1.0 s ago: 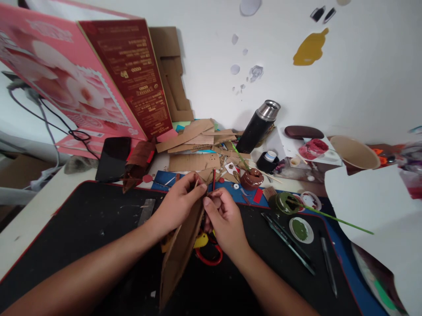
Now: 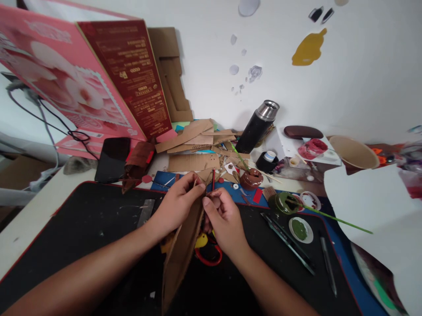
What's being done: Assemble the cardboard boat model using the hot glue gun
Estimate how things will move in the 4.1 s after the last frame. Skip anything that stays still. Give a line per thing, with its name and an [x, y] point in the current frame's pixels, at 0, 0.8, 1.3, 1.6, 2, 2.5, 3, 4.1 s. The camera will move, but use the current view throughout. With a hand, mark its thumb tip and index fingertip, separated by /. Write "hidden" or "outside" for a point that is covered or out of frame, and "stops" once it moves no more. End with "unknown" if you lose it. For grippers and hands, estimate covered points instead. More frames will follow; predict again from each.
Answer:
brown cardboard boat model: [183, 247] [183, 247] [182, 248] [183, 247] [182, 247] [185, 247] [188, 245] [203, 230]
left hand: [208, 184]/[201, 191] [208, 184]/[201, 191] [208, 184]/[201, 190] [207, 184]/[202, 190] [207, 185]/[202, 191] [207, 182]/[200, 191] [204, 174]/[202, 190] [222, 196]/[219, 185]
right hand: [204, 196]/[207, 203] [204, 196]/[207, 203] [203, 197]/[208, 203] [203, 197]/[208, 204] [204, 197]/[208, 203] [202, 198]/[206, 204] [202, 197]/[206, 203] [220, 184]/[222, 191]

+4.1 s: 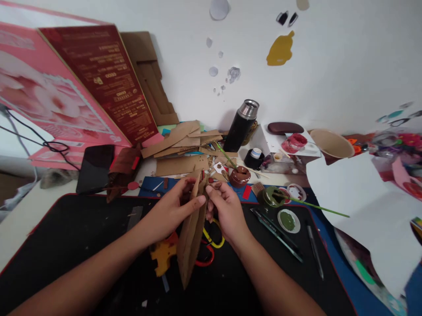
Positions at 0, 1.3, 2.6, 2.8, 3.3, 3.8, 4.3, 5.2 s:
brown cardboard boat model: [191, 232] [194, 232] [176, 237] [177, 227] [179, 227] [180, 225] [179, 227] [175, 232]
left hand: [208, 196]/[206, 185] [210, 193]/[208, 191] [206, 192]/[208, 188] [198, 187]/[199, 182] [196, 189]/[193, 186] [192, 186]/[190, 181] [192, 188]/[188, 184] [190, 191]/[190, 193]
right hand: [206, 185]/[210, 191] [206, 185]/[209, 191] [206, 185]/[207, 196] [209, 184]/[207, 195] [196, 192]/[198, 194] [197, 191]/[198, 195] [198, 192]/[197, 197] [193, 193]/[195, 209]

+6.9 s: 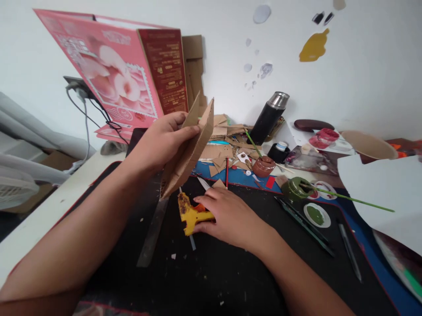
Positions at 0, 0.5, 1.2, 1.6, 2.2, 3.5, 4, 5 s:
brown cardboard boat model: [191, 149] [187, 146] [177, 142] [189, 147] [196, 167] stops
yellow hot glue gun: [192, 217] [190, 214] [243, 155] [255, 153] [272, 148] [258, 151] [259, 152] [262, 150]
left hand: [201, 129]/[202, 128] [200, 122]/[200, 122] [189, 117]/[187, 112] [200, 131]/[202, 129] [213, 149]/[217, 151] [216, 153]/[219, 159] stops
right hand: [191, 232]/[194, 203] [199, 219]/[196, 206] [242, 157]/[239, 167] [249, 153]/[245, 182] [257, 151]/[248, 181] [252, 154]/[237, 176] [253, 154]/[238, 176] [254, 152]/[241, 177]

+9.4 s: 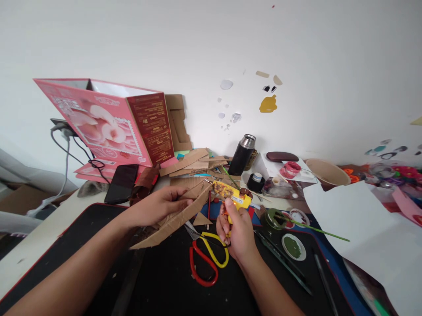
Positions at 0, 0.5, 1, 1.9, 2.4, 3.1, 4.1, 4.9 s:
brown cardboard boat model: [176, 216] [176, 216] [177, 217] [177, 216] [177, 216] [177, 216] [139, 178] [179, 216]
yellow hot glue gun: [233, 197] [233, 196] [233, 197] [231, 197] [232, 197] [233, 196] [181, 243] [174, 264]
left hand: [196, 204]/[200, 205] [196, 204]/[202, 204] [196, 204]/[203, 204] [196, 204]/[202, 203] [197, 203]/[203, 202] [196, 204]/[204, 202] [154, 162]/[153, 166] [191, 197]/[190, 187]
right hand: [227, 196]/[220, 215] [228, 196]/[220, 215] [227, 196]/[220, 214] [227, 196]/[219, 215] [228, 197]/[220, 215] [228, 195]/[221, 214] [180, 252]/[182, 246] [202, 209]/[200, 212]

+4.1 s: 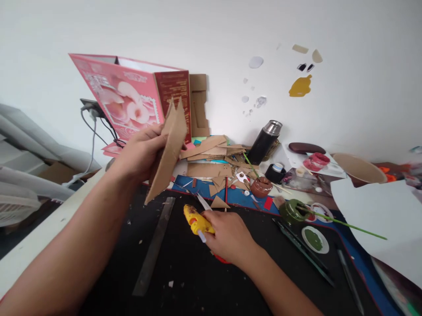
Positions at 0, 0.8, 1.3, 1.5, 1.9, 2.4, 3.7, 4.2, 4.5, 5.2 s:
brown cardboard boat model: [169, 151] [201, 194] [212, 214] [212, 215] [210, 213] [209, 217] [205, 215] stops
yellow hot glue gun: [198, 223] [191, 241] stops
left hand: [184, 135]/[181, 141] [214, 177]/[212, 168] [231, 186]/[226, 180] [229, 183]/[223, 174] [226, 184]/[221, 176] [225, 186]/[223, 176] [222, 181]/[224, 176] stops
right hand: [200, 229]/[201, 225] [227, 189]/[221, 193] [236, 185]/[233, 194] [232, 187]/[231, 196] [233, 188]/[228, 193] [235, 187]/[230, 192] stops

